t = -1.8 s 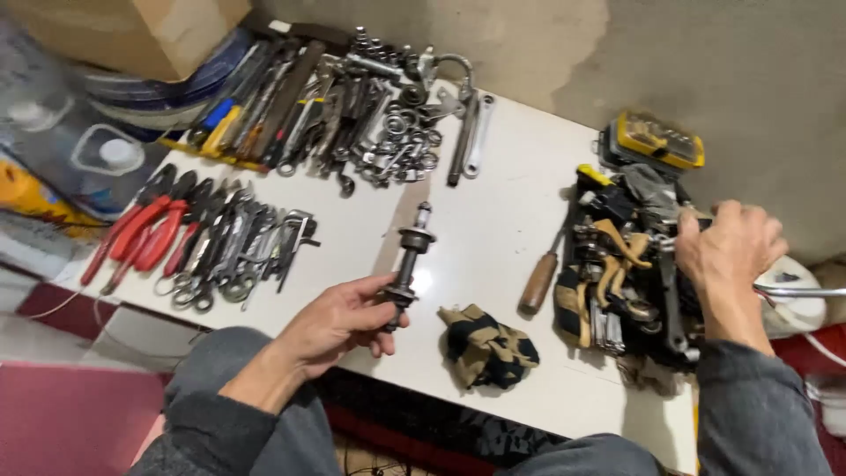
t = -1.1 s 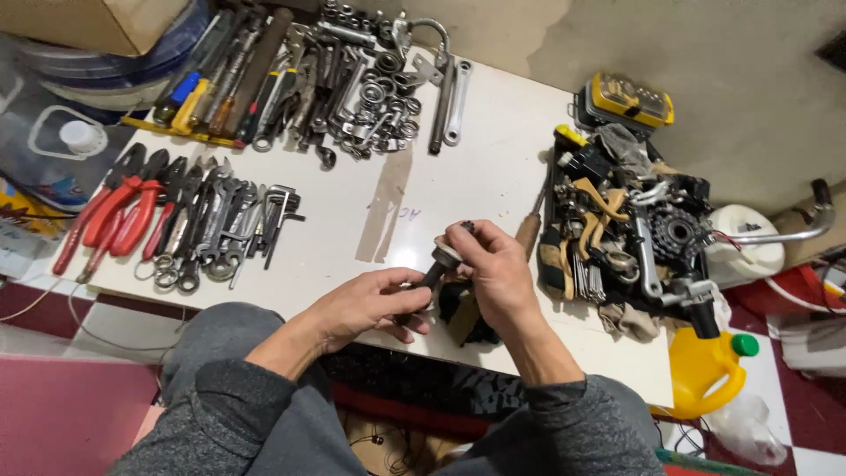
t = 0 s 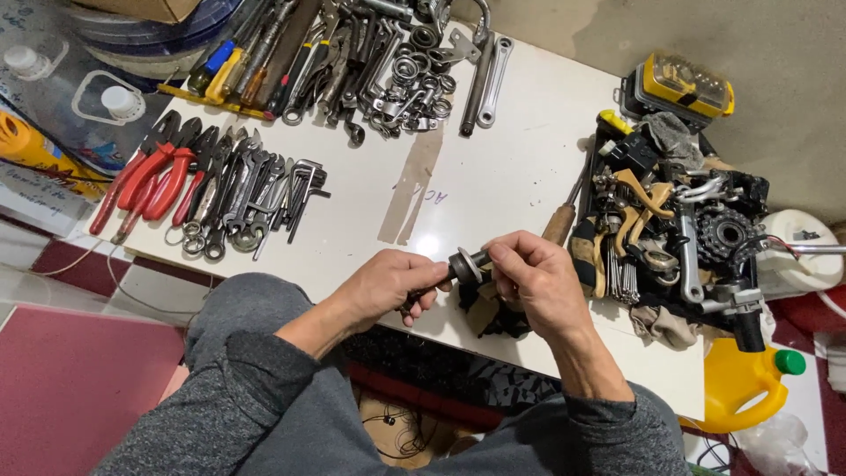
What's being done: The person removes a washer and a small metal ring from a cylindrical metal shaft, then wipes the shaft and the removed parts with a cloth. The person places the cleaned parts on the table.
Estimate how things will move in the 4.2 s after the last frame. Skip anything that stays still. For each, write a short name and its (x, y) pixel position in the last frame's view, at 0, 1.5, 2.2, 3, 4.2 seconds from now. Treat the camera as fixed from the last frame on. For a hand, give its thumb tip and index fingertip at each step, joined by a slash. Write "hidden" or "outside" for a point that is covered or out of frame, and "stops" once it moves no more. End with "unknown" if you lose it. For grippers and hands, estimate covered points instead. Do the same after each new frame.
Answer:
right hand: (494, 246)/(488, 256) (502, 260)/(492, 244) (501, 260)/(493, 244) stops

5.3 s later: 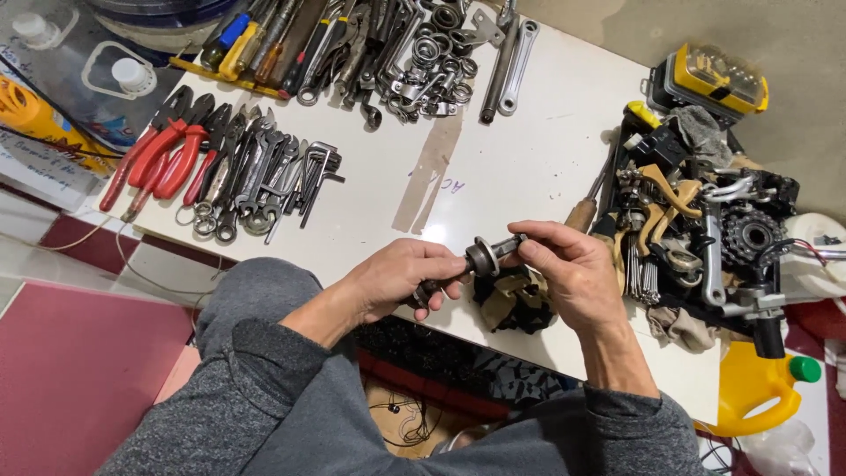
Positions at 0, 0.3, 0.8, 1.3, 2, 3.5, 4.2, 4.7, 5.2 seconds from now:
dark metal axle shaft: (459, 268) (459, 268) (460, 267) (460, 268) (455, 268) (441, 256) (442, 255) (443, 258) (436, 250)
flat silver washer: (488, 255) (488, 255) (487, 254) (486, 255) (480, 257) (532, 210) (526, 189) stops
dark metal bearing cup ring: (478, 259) (479, 259) (478, 258) (477, 259) (472, 261) (463, 246) (463, 246) (526, 210) (541, 208)
flanged metal bearing cup: (422, 294) (423, 293) (421, 295) (423, 295) (418, 296) hidden hidden hidden (407, 276)
small dark nut: (521, 239) (521, 239) (520, 238) (522, 238) (537, 217) hidden hidden hidden hidden
left hand: (460, 261)/(459, 276) (461, 264)/(459, 278) (466, 259)/(463, 276) (461, 260)/(460, 280) (458, 275)/(453, 270) (450, 261)/(445, 260) (448, 261)/(443, 261) (447, 265)/(445, 264) (436, 236)/(443, 257)
right hand: (525, 247)/(519, 227) (526, 246)/(519, 226) (525, 245)/(519, 225) (525, 247)/(520, 225) (532, 223)/(533, 209) (517, 225)/(528, 193) (505, 224)/(490, 196) (512, 234)/(518, 202) (554, 205)/(534, 186)

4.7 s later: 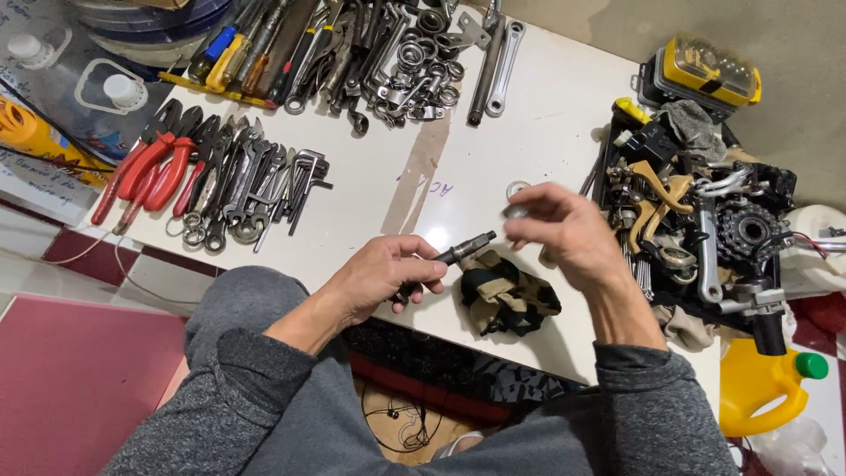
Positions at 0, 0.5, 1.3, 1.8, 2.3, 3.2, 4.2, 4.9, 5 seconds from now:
dark metal axle shaft: (436, 262) (429, 254) (391, 215) (390, 211) (411, 207) (447, 258) (439, 261) stops
dark metal bearing cup ring: (517, 212) (532, 209) (524, 231) (521, 237) (521, 237) hidden hidden hidden hidden
flanged metal bearing cup: hidden (400, 281) (389, 250) (417, 232) (443, 224) (469, 246) (464, 250) stops
left hand: (440, 269)/(439, 268) (428, 240)/(436, 261) (387, 202)/(403, 213) (401, 202)/(406, 213) (379, 187)/(389, 182) (446, 261)/(442, 286) (446, 247)/(442, 273) (447, 249)/(441, 260) (446, 269)/(433, 256)
right hand: (505, 236)/(511, 203) (546, 205)/(526, 186) (509, 232)/(525, 217) (432, 249)/(425, 264) (465, 226)/(449, 245) (501, 212)/(495, 255) (494, 221)/(493, 260) stops

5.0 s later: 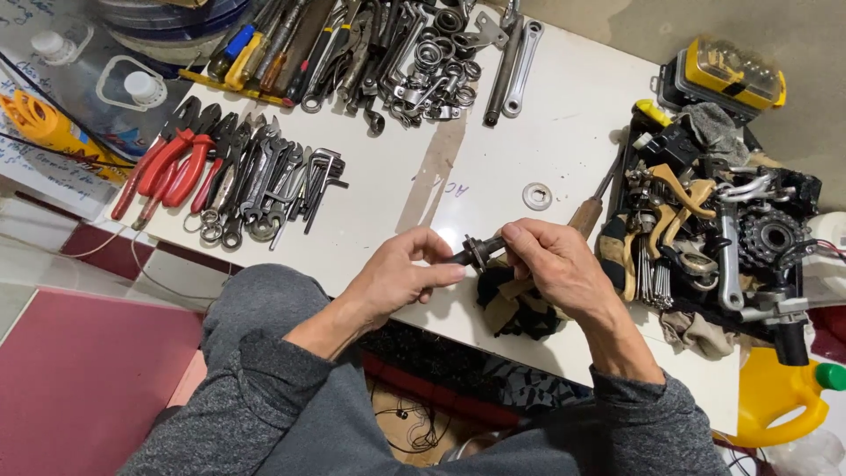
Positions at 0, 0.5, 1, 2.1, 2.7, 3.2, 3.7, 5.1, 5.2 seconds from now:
left hand: (462, 272)/(448, 258) (451, 247)/(455, 274) (464, 252)/(459, 267) (460, 254)/(458, 273) (457, 260)/(455, 277) (454, 252)/(462, 278) (465, 274)/(453, 270) (452, 250)/(455, 272) (453, 252)/(456, 273)
right hand: (508, 226)/(506, 263) (510, 225)/(507, 264) (510, 227)/(506, 265) (505, 226)/(504, 265) (510, 225)/(509, 266) (505, 226)/(507, 268) (508, 225)/(507, 266) (512, 212)/(514, 195) (506, 240)/(501, 198)

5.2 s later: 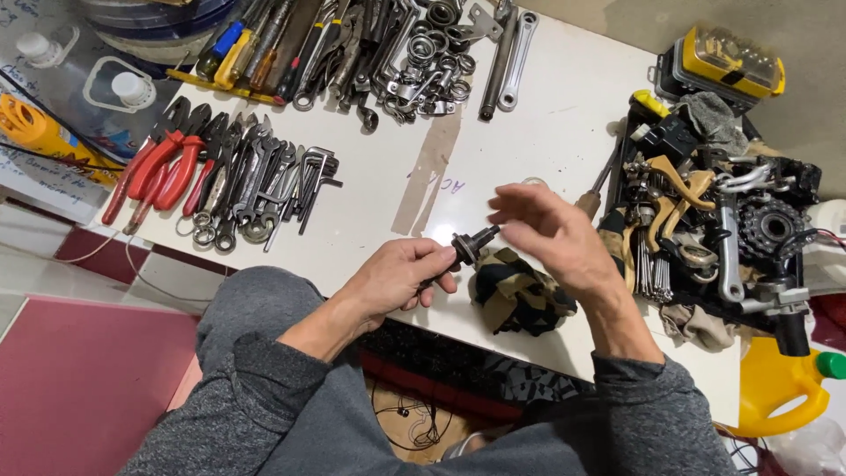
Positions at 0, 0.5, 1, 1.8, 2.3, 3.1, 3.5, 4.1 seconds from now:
dark metal axle shaft: (443, 263) (444, 260) (441, 254) (426, 239) (409, 211) (450, 226) (478, 243) hidden
flanged metal bearing cup: (465, 249) (526, 208) (556, 207) (546, 206) (546, 206) (546, 206) (546, 206) hidden
black and tan cloth: (522, 294) (522, 294) (522, 294) (496, 266) (468, 257) (417, 218) (444, 266) (536, 389)
left hand: (448, 249)/(452, 270) (447, 247)/(451, 266) (450, 247)/(454, 259) (453, 251)/(440, 243) (434, 225)/(431, 226) (456, 220)/(459, 247) (484, 244)/(480, 274) (533, 282)/(522, 312)
right hand: (501, 236)/(495, 193) (509, 230)/(518, 191) (538, 215)/(560, 196) (514, 248)/(505, 221) (536, 208)/(523, 195) (475, 214)/(469, 186) (493, 218)/(572, 164) (566, 230)/(559, 234)

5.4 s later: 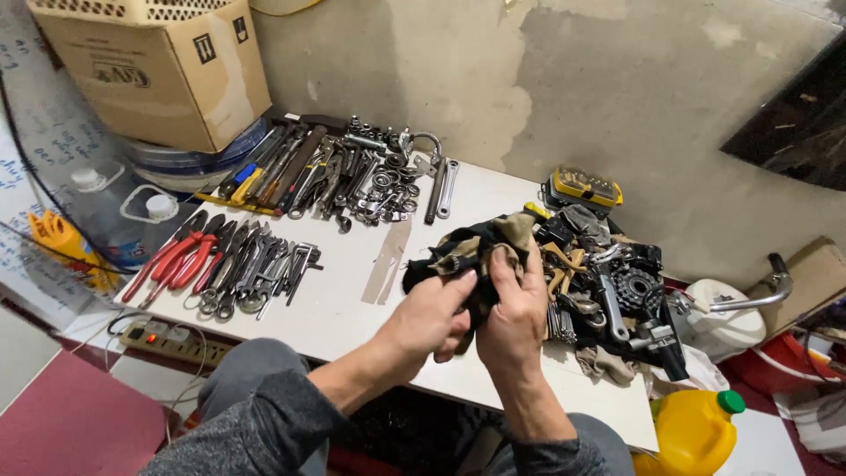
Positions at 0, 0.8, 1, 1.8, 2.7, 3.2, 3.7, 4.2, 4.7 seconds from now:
dark metal axle shaft: (471, 280) (463, 254) (466, 254) (463, 270) (469, 279) (466, 279) (463, 284) (456, 287) (454, 284)
black and tan cloth: (473, 259) (470, 236) (478, 241) (477, 250) (483, 264) (473, 263) (468, 264) stops
left hand: (470, 274)/(473, 307) (458, 250)/(465, 278) (459, 256)/(465, 281) (458, 263)/(462, 285) (466, 281)/(472, 299) (460, 278)/(470, 300) (462, 276)/(473, 300) (456, 271)/(468, 295) (455, 265)/(472, 290)
right hand: (497, 247)/(502, 218) (481, 234)/(479, 214) (503, 216)/(501, 199) (494, 249)/(486, 234) (498, 249)/(494, 232) (487, 260)/(482, 245) (484, 264)/(480, 249) stops

